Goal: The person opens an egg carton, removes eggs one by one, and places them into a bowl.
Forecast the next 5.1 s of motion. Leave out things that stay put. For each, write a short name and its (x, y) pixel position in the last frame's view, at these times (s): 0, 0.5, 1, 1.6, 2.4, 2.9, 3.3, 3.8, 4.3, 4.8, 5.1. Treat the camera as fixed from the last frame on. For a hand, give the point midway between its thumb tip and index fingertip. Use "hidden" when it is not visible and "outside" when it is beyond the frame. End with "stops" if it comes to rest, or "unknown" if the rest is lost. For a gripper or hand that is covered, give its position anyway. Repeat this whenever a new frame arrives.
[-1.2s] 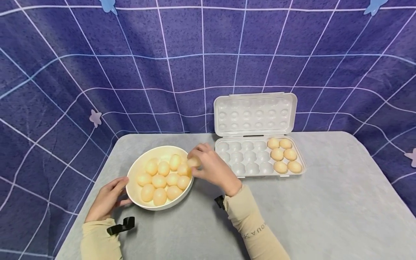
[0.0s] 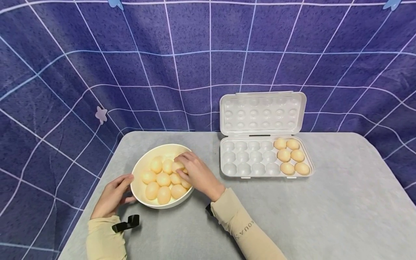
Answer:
right hand: (171, 165) (177, 165) (193, 161) (225, 154) (247, 151) (261, 151) (273, 151) (277, 152) (277, 151) (277, 152) (274, 149)

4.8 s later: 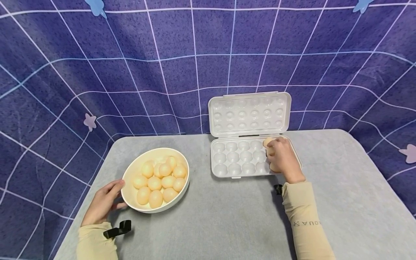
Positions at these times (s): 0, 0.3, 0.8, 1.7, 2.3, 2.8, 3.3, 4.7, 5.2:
light brown egg: (271, 152) (268, 148) (261, 146) (222, 148) (194, 155) (173, 168) (167, 174) (154, 184) (154, 184)
right hand: (265, 151) (261, 148) (254, 147) (214, 149) (186, 158) (165, 168) (159, 174) (155, 181) (167, 173)

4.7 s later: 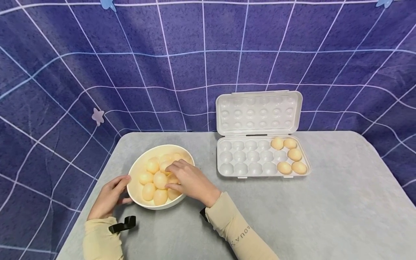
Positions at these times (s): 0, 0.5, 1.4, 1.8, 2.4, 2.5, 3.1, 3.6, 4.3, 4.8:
right hand: (161, 179) (173, 171) (214, 154) (229, 148) (246, 141) (249, 140) (263, 140) (269, 141) stops

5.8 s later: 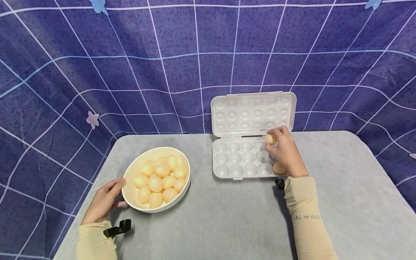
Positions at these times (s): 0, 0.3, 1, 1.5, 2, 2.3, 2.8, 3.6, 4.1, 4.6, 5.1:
light brown egg: (270, 139) (268, 139) (258, 140) (244, 141) (225, 144) (215, 147) (199, 153) (182, 163) (175, 168) (171, 170) (170, 170)
right hand: (263, 138) (261, 139) (250, 140) (236, 142) (216, 145) (206, 147) (191, 153) (173, 163) (166, 168) (163, 170) (163, 170)

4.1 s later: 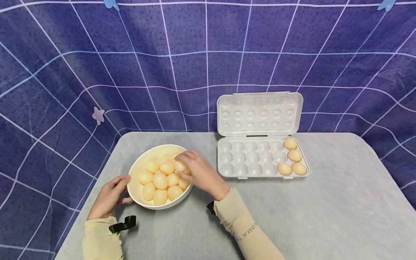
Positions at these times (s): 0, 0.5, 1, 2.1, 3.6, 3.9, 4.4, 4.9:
right hand: (172, 166) (169, 167) (169, 167) (171, 167) (231, 160) (241, 158) (258, 159) (271, 161)

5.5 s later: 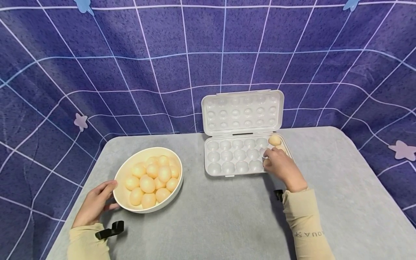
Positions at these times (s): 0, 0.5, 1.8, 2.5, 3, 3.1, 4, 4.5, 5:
light brown egg: (267, 162) (267, 161) (255, 156) (225, 158) (203, 160) (199, 161) (171, 173) (163, 181) (159, 184)
right hand: (263, 161) (262, 160) (248, 156) (219, 160) (197, 161) (193, 163) (166, 175) (156, 183) (153, 184)

